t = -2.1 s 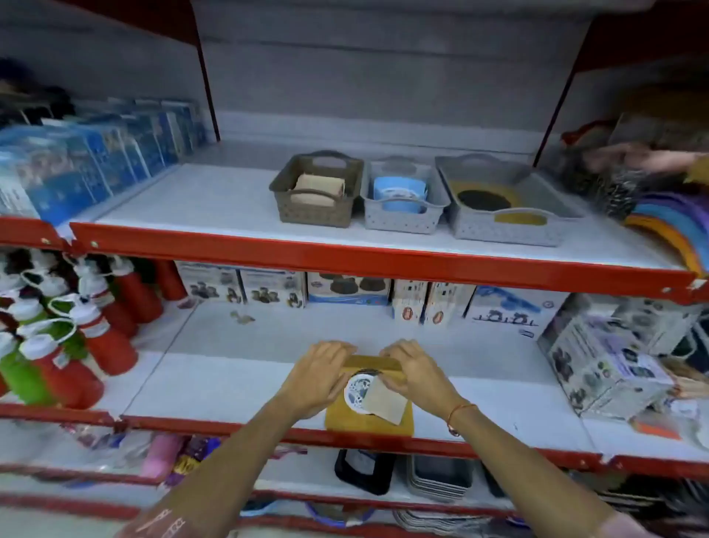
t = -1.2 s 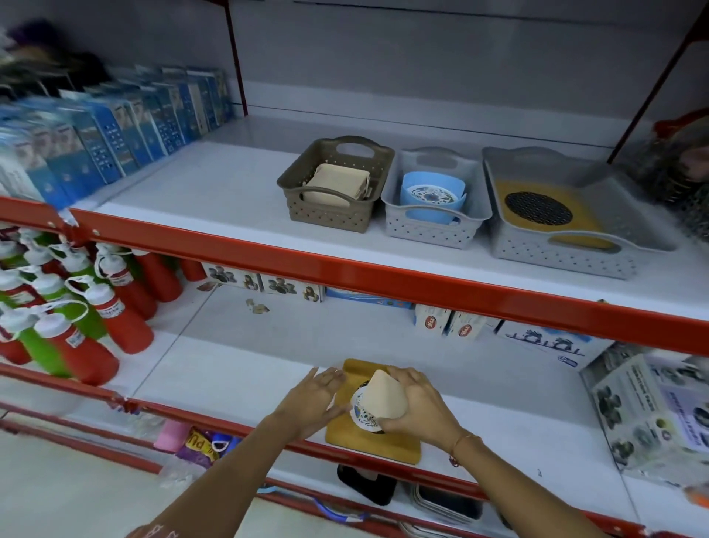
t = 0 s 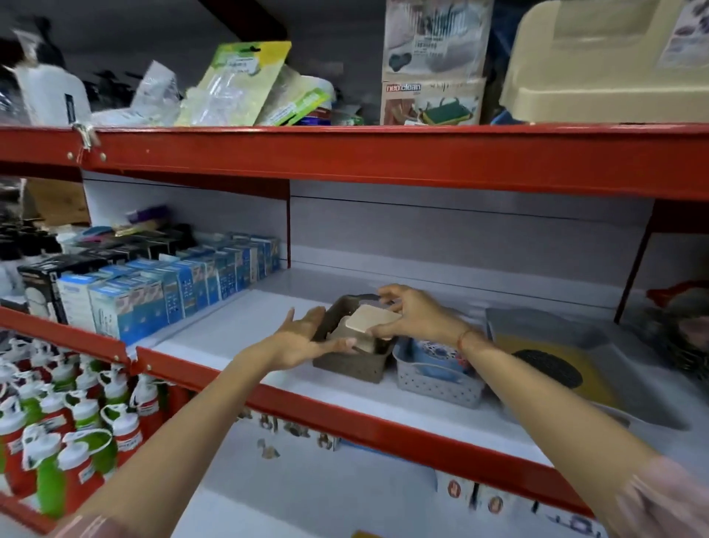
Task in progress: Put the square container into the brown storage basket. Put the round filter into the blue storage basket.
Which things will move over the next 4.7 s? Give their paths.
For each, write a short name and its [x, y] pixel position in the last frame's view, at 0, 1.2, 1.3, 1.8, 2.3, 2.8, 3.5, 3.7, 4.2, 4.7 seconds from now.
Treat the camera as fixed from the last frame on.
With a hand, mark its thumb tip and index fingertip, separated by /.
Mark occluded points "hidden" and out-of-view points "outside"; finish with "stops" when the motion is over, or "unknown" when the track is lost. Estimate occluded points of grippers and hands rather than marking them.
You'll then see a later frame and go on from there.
beige square container: [371, 319] [357, 331] stops
round white filter: outside outside outside outside outside outside [450, 341] [454, 335] [433, 346] [435, 349]
left hand: [353, 339]/[338, 311] [309, 388]/[319, 371] [304, 431]/[314, 412] outside outside [309, 528]/[324, 506] [415, 372]/[402, 336] [434, 365]/[403, 360] [438, 363]/[417, 353] [441, 370]/[410, 367]
right hand: [369, 334]/[376, 293] [358, 385]/[353, 384] [357, 431]/[353, 430] outside outside outside/[349, 499] [440, 365]/[449, 308] [449, 354]/[456, 310] [440, 345]/[437, 345] [454, 350]/[468, 367]

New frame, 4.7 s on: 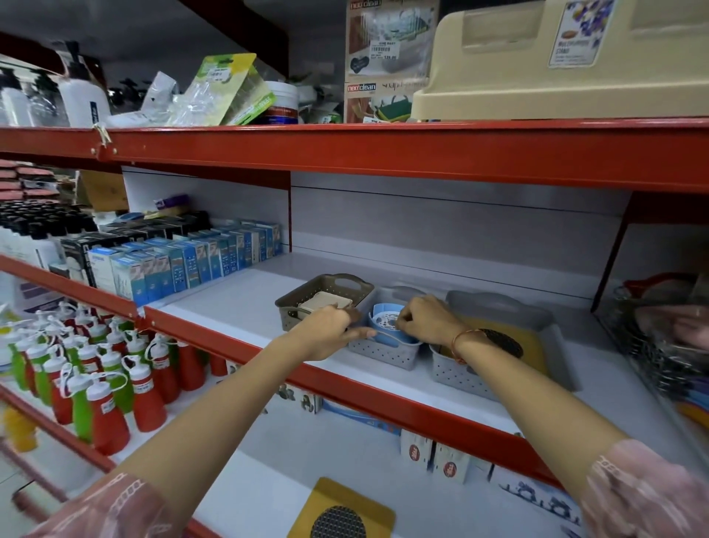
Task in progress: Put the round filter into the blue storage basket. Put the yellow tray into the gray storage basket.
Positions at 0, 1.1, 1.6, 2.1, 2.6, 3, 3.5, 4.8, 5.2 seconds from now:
yellow tray with black mesh circle: [339, 525] outside outside [328, 514] [239, 468] [267, 360] [442, 302] [492, 341] [492, 342]
left hand: [374, 332]/[355, 331] [306, 502]/[304, 491] [307, 523]/[297, 509] [289, 496]/[288, 491] [176, 460]/[185, 460] [203, 344]/[203, 344] [385, 283]/[392, 280] [464, 353]/[461, 350] [466, 354]/[472, 345]
right hand: [400, 321]/[411, 336] outside outside [362, 527]/[377, 494] [291, 469]/[300, 430] [326, 363]/[325, 335] [486, 290]/[484, 291] [517, 370]/[508, 354] [513, 366]/[510, 358]

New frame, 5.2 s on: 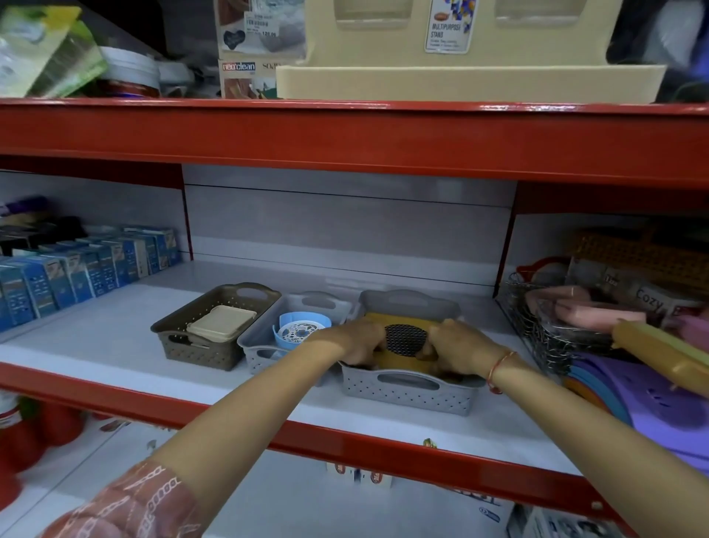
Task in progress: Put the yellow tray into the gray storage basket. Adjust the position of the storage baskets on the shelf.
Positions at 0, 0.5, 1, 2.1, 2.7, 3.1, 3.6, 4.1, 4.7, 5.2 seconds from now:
brown storage basket: [215, 328] [215, 328] [215, 328] [211, 331] [207, 327] [210, 326] [187, 350] [170, 356] stops
small blue-gray storage basket: [292, 335] [292, 335] [293, 341] [296, 346] [296, 346] [296, 341] [284, 359] [278, 363] [288, 363] [287, 362]
large gray storage basket: [410, 357] [410, 357] [410, 357] [410, 357] [410, 357] [410, 357] [410, 357] [410, 357] [411, 355] [407, 375]
left hand: [377, 358]/[384, 347] [292, 260]/[282, 285] [311, 255]/[288, 294] [233, 258]/[217, 292] [229, 263]/[227, 278] [220, 345]/[222, 350] [188, 370]/[200, 371] [205, 366]/[217, 352] [287, 395]/[287, 395] [285, 400]/[290, 397]
right hand: [422, 365]/[421, 356] [345, 289]/[341, 288] [307, 294]/[307, 301] [218, 268]/[235, 294] [243, 274]/[234, 282] [260, 349]/[250, 357] [238, 377]/[228, 377] [249, 356]/[266, 370] [377, 379]/[367, 377] [368, 424]/[349, 404]

